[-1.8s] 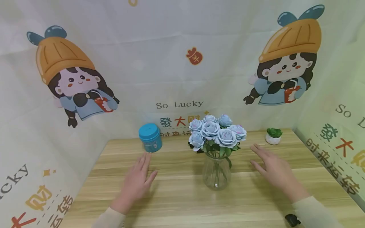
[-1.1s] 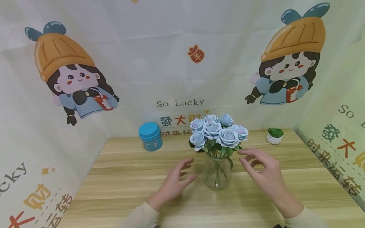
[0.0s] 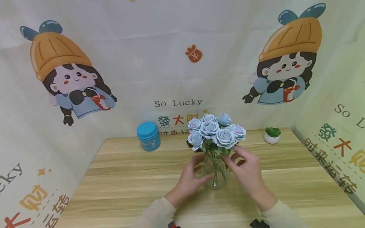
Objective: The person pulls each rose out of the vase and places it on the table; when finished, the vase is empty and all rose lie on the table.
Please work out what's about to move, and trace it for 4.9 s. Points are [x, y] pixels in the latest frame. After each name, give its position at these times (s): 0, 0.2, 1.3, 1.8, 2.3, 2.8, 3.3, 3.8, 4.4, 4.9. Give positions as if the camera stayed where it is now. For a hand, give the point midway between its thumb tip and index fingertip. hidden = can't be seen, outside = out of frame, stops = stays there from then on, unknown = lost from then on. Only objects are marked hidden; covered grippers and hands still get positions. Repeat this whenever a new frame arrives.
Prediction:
light blue rose: [225, 139] [225, 139] [220, 141] [219, 139] [221, 136] [225, 136] [239, 128] [255, 118] [267, 102] [280, 87]
right hand: [216, 150] [216, 148] [214, 149] [213, 148] [213, 146] [215, 145] [224, 137] [234, 132] [243, 122] [251, 110]

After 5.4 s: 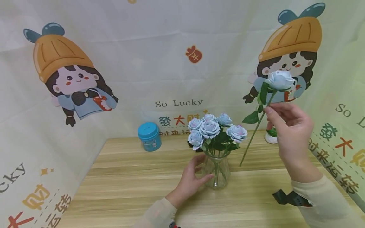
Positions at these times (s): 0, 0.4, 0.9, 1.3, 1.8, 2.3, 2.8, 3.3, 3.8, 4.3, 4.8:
light blue rose: [280, 82] [280, 95] [283, 114] [285, 121] [289, 132] [292, 143] [293, 150] stops
right hand: [258, 108] [263, 118] [269, 133] [273, 138] [280, 146] [286, 154] [290, 158] [291, 159] [274, 153] [244, 151] [227, 150]

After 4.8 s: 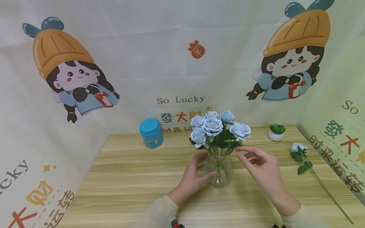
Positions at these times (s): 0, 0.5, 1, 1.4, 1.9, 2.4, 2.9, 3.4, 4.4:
light blue rose: [240, 131] [240, 131] [236, 129] [235, 128] [242, 124] [253, 113] [266, 97] [286, 84] [285, 97]
right hand: [230, 148] [228, 141] [223, 142] [221, 141] [225, 137] [234, 128] [244, 115] [258, 105] [268, 116]

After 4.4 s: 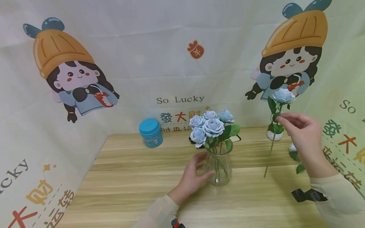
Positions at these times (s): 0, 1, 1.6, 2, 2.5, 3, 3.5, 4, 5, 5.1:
light blue rose: [283, 97] [276, 139] [276, 147] stops
right hand: [266, 116] [273, 151] [274, 157] [275, 157] [266, 149] [241, 143] [217, 145] [210, 144] [207, 145] [207, 146]

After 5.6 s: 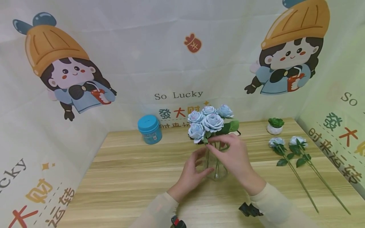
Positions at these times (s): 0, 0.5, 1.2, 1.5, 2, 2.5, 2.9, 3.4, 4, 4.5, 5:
light blue rose: [196, 132] [195, 131] [199, 135] [202, 133] [215, 119] [232, 105] [248, 90] [265, 72] [277, 66] [272, 92] [263, 117]
right hand: [202, 141] [200, 142] [202, 141] [204, 139] [211, 129] [224, 119] [235, 108] [247, 92] [258, 89] [259, 109] [258, 129]

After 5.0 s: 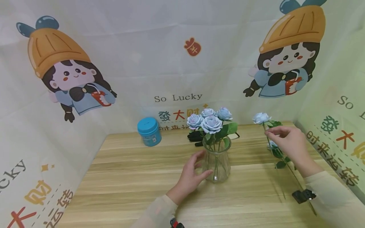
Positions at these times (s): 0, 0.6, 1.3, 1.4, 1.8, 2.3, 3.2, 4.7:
light blue rose: [262, 119] [255, 143] [255, 148] stops
right hand: [256, 132] [252, 150] [251, 155] [251, 156] [252, 152] [241, 150] [212, 150] [212, 148]

